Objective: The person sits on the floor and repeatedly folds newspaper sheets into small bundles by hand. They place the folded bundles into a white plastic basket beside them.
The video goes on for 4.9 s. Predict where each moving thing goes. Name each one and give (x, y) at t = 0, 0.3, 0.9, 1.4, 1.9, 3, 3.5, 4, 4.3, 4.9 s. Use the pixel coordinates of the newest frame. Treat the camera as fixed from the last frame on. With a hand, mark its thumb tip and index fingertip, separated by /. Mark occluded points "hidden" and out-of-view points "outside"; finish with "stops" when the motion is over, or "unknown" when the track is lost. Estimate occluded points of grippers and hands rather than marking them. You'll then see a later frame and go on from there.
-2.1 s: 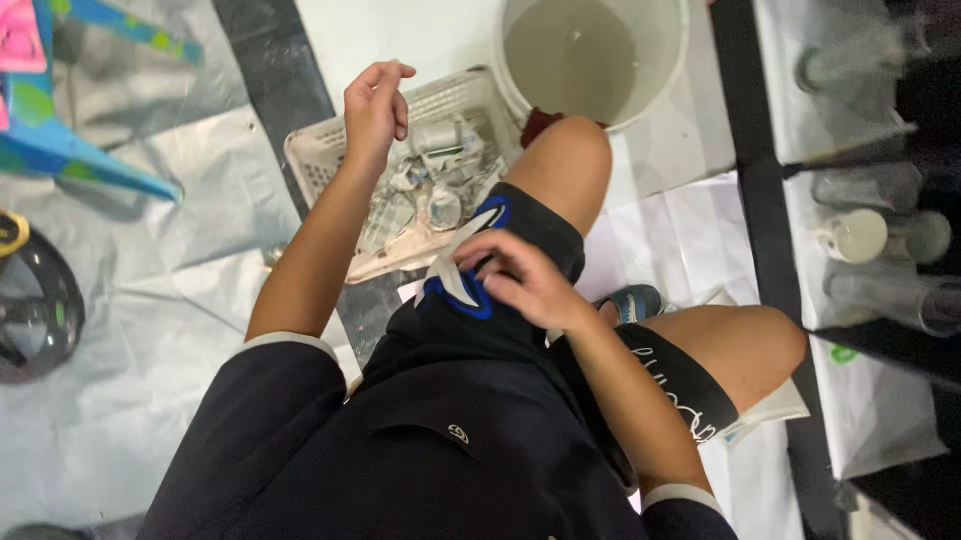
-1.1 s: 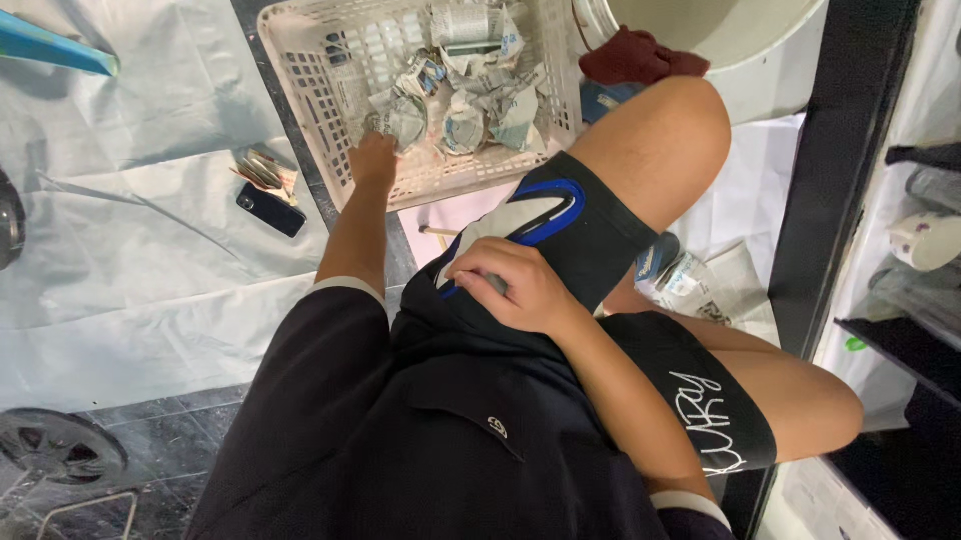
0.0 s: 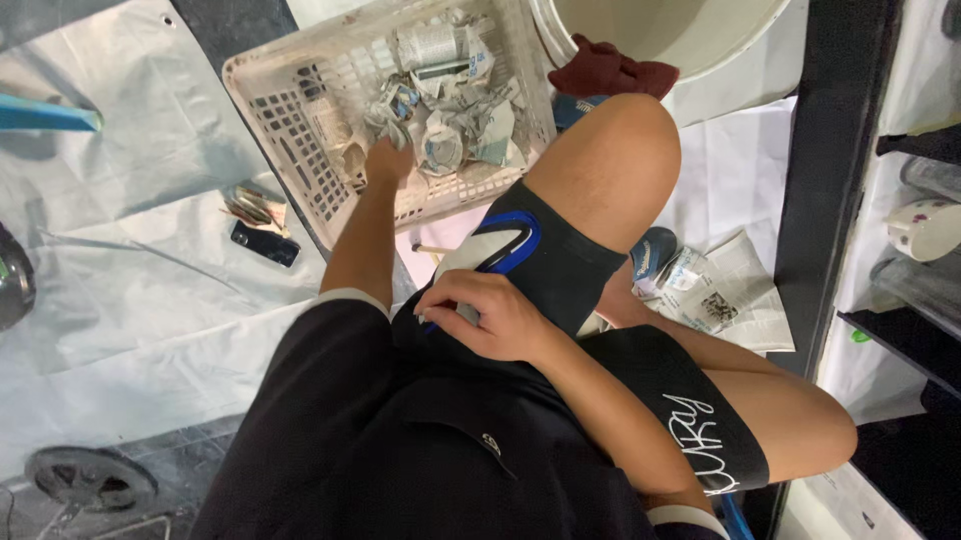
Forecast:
newspaper sheet with green picture: (395, 143) (384, 151) (736, 265) (811, 368) (850, 341) (798, 329) (783, 347) (751, 353) (768, 357) (800, 410)
small white dish: hidden hidden hidden hidden hidden hidden (870, 341) outside outside hidden
left hand: (416, 136)/(395, 136) (386, 136)/(378, 141) (670, 267)/(721, 279) (798, 388)/(897, 361) (770, 338)/(814, 364) (796, 310)/(787, 301) (874, 321)/(835, 307) outside outside (896, 427)/outside
right hand: (430, 310)/(424, 309) (431, 303)/(425, 301) (809, 336)/(729, 268) (832, 371)/(821, 328) (871, 383)/(866, 338) (808, 351)/(825, 316) (857, 383)/(818, 371) (845, 402)/(815, 396) (844, 398)/(812, 393) (856, 371)/(846, 344)

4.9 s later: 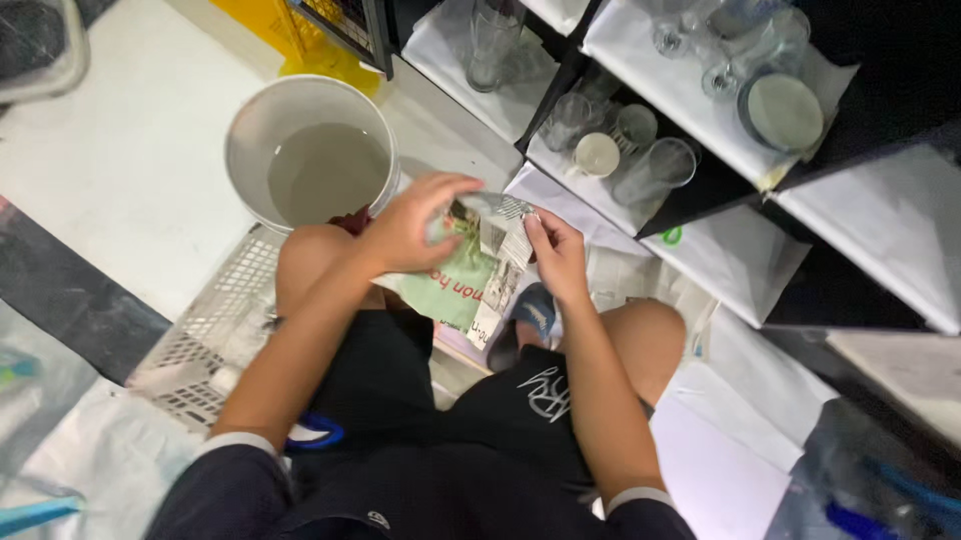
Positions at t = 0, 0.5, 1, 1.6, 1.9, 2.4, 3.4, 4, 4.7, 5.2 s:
newspaper sheet with green picture: (470, 267) (447, 259) (460, 269) (473, 258) (474, 248) (477, 229) (486, 262) (488, 244) (479, 257) (492, 248)
left hand: (459, 227)/(474, 185) (449, 200)/(433, 205) (440, 196)/(432, 196) (438, 202)/(435, 202) (434, 195)/(436, 200) (421, 171)/(426, 174) (425, 226)/(433, 229) (414, 232)/(435, 230) (467, 237)/(467, 225) (453, 221)/(452, 214)
right hand: (530, 221)/(520, 212) (462, 278)/(503, 202) (521, 227)/(526, 221) (544, 208)/(547, 202) (538, 214)/(542, 205) (537, 226)/(535, 232) (545, 232)/(546, 226) (537, 224)/(554, 198) (515, 226)/(514, 218) (544, 217)/(544, 211)

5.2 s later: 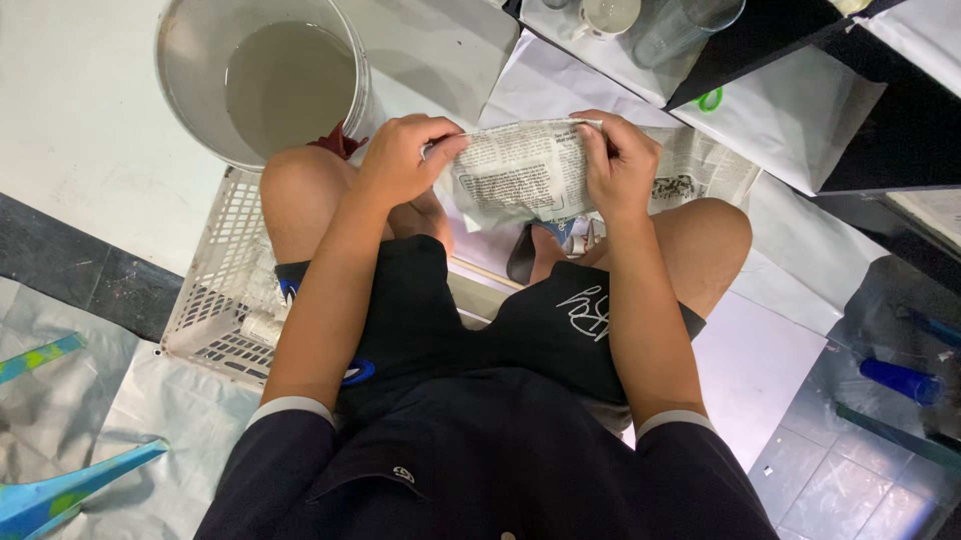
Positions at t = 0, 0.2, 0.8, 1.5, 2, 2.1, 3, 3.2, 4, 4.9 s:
newspaper sheet with green picture: (518, 171) (514, 182) (532, 182) (521, 137) (519, 159) (520, 160) (511, 173) (515, 171) (515, 140) (504, 167)
left hand: (469, 145)/(465, 134) (485, 162)/(480, 148) (486, 159)/(474, 136) (486, 147)/(487, 122) (457, 148)/(465, 159) (451, 150)/(465, 159) (489, 154)/(485, 143) (478, 143)/(484, 139) (489, 145)/(492, 126) (487, 143)/(493, 135)
right hand: (579, 124)/(578, 116) (564, 132)/(563, 122) (578, 134)/(575, 125) (544, 144)/(541, 133) (587, 121)/(563, 110) (577, 119)/(551, 114) (530, 142)/(548, 141) (544, 134)/(560, 133) (537, 145)/(540, 130) (520, 153)/(521, 140)

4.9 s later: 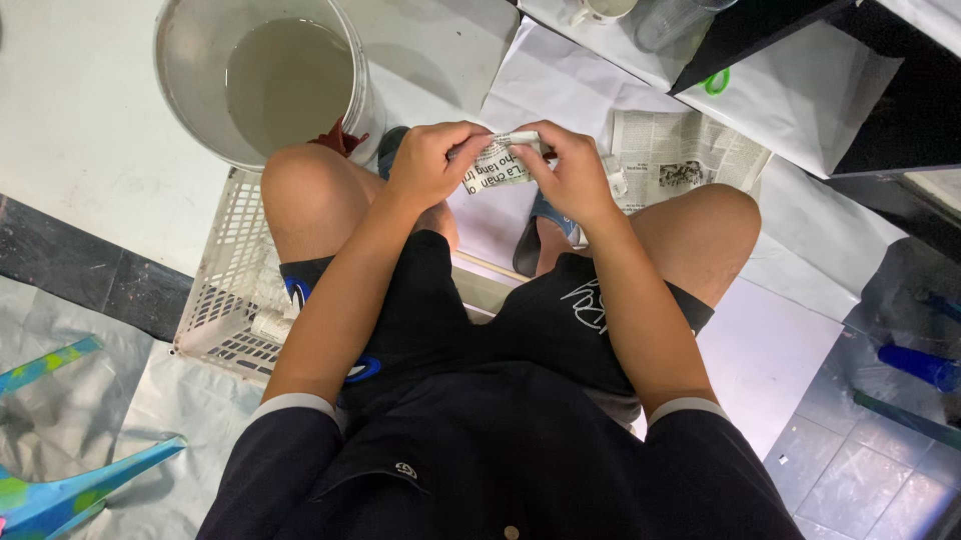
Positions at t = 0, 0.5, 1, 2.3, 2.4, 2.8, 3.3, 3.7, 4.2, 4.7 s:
newspaper sheet with green picture: (500, 162) (500, 169) (498, 144) (869, 267) (798, 273) (743, 284) hidden hidden hidden hidden
newspaper sheet with blue logo: hidden hidden hidden hidden hidden hidden hidden hidden (218, 361) (298, 303)
left hand: (482, 138)/(487, 130) (485, 145)/(486, 136) (473, 129)/(476, 113) (666, 190)/(680, 172) (668, 207)/(688, 185) (650, 220)/(679, 192) (587, 216)/(613, 196) (349, 227)/(328, 183) (234, 294)/(184, 271) (323, 305)/(326, 292)
right hand: (516, 147)/(516, 134) (523, 133)/(523, 127) (536, 122)/(534, 102) (872, 304)/(873, 297) (806, 298)/(803, 298) (740, 282)/(744, 278) (631, 239)/(612, 230) (456, 233)/(430, 239) (264, 290)/(253, 316) (286, 286)/(284, 299)

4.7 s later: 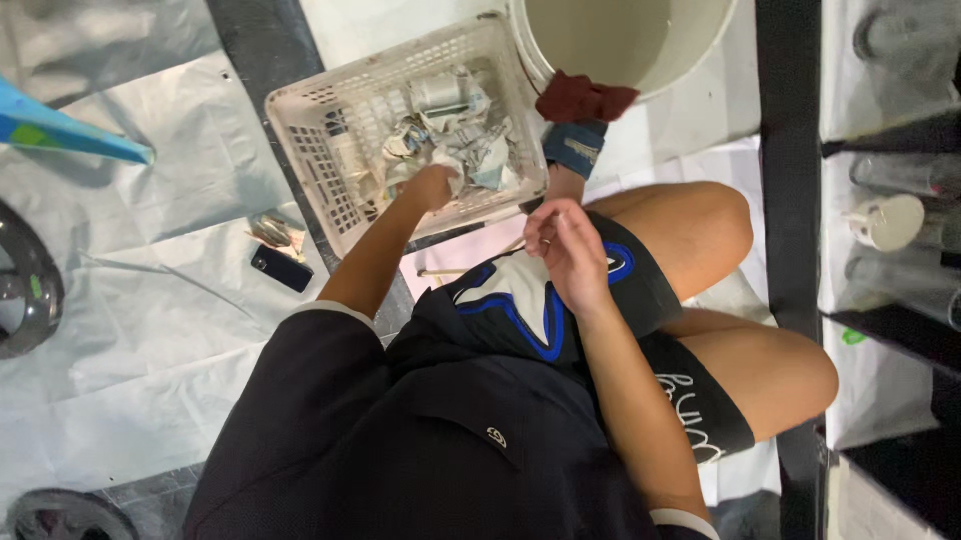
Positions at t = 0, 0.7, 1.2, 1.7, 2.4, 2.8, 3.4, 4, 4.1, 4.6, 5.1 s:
newspaper sheet with blue logo: (447, 171) (439, 170) (437, 169) (437, 184) (898, 294) (842, 339) (819, 330) (829, 331) (809, 322) (813, 318) (816, 339)
left hand: (449, 184)/(458, 175) (455, 195)/(453, 193) (468, 190)/(451, 192) (443, 169)/(454, 173) (753, 308)/(788, 315) (851, 329)/(866, 325) (811, 333)/(831, 326) (803, 329)/(828, 318) (794, 331)/(826, 318) (792, 323)/(791, 317) (809, 363)/(842, 374)
right hand: (563, 218)/(540, 219) (486, 252)/(479, 243) (471, 257)/(464, 236) (485, 240)/(477, 222) (851, 325)/(833, 253) (831, 360)/(830, 316) (758, 328)/(752, 293) (780, 331)/(773, 287) (768, 322)/(758, 283) (770, 321)/(761, 281) (758, 325)/(743, 279)

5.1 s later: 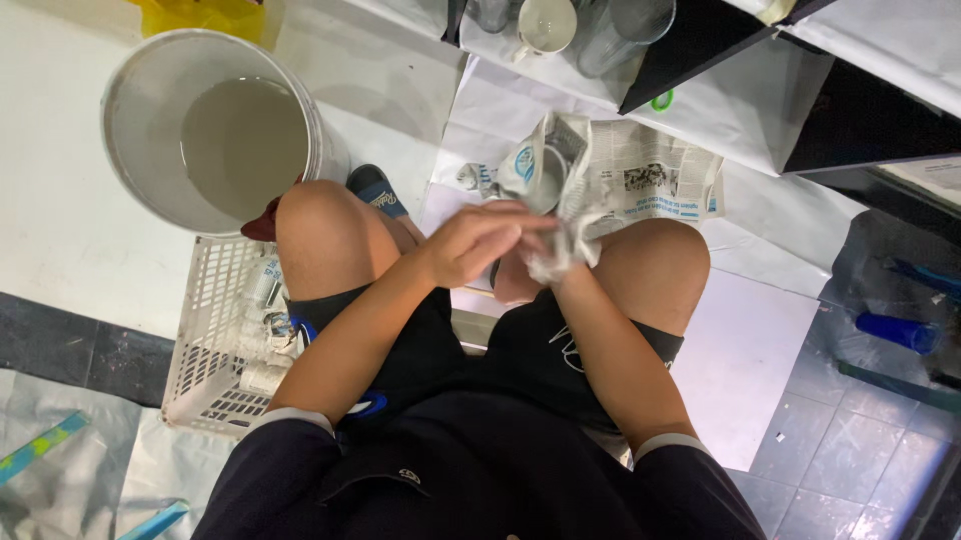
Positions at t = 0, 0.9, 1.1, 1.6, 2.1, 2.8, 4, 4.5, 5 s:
newspaper sheet with blue logo: (544, 195) (542, 137) (471, 185) (457, 193) (477, 134) (459, 191) (447, 211) (472, 224) (466, 198)
small blue cup: (553, 168) (417, 115) (363, 9) hidden hidden hidden hidden hidden hidden
left hand: (517, 240)/(546, 217) (395, 115)/(384, 65) (367, 14)/outside outside outside (413, 150)/(420, 122) (414, 146)/(407, 140) (455, 172)/(453, 162) (403, 143)/(402, 134)
right hand: (578, 187)/(534, 173) (571, 148)/(539, 128) (521, 164)/(501, 149) (503, 179)/(489, 164) (533, 136)/(508, 119) (575, 147)/(538, 127) (492, 202)/(531, 138) (518, 192)/(527, 150) (498, 205)/(510, 202)

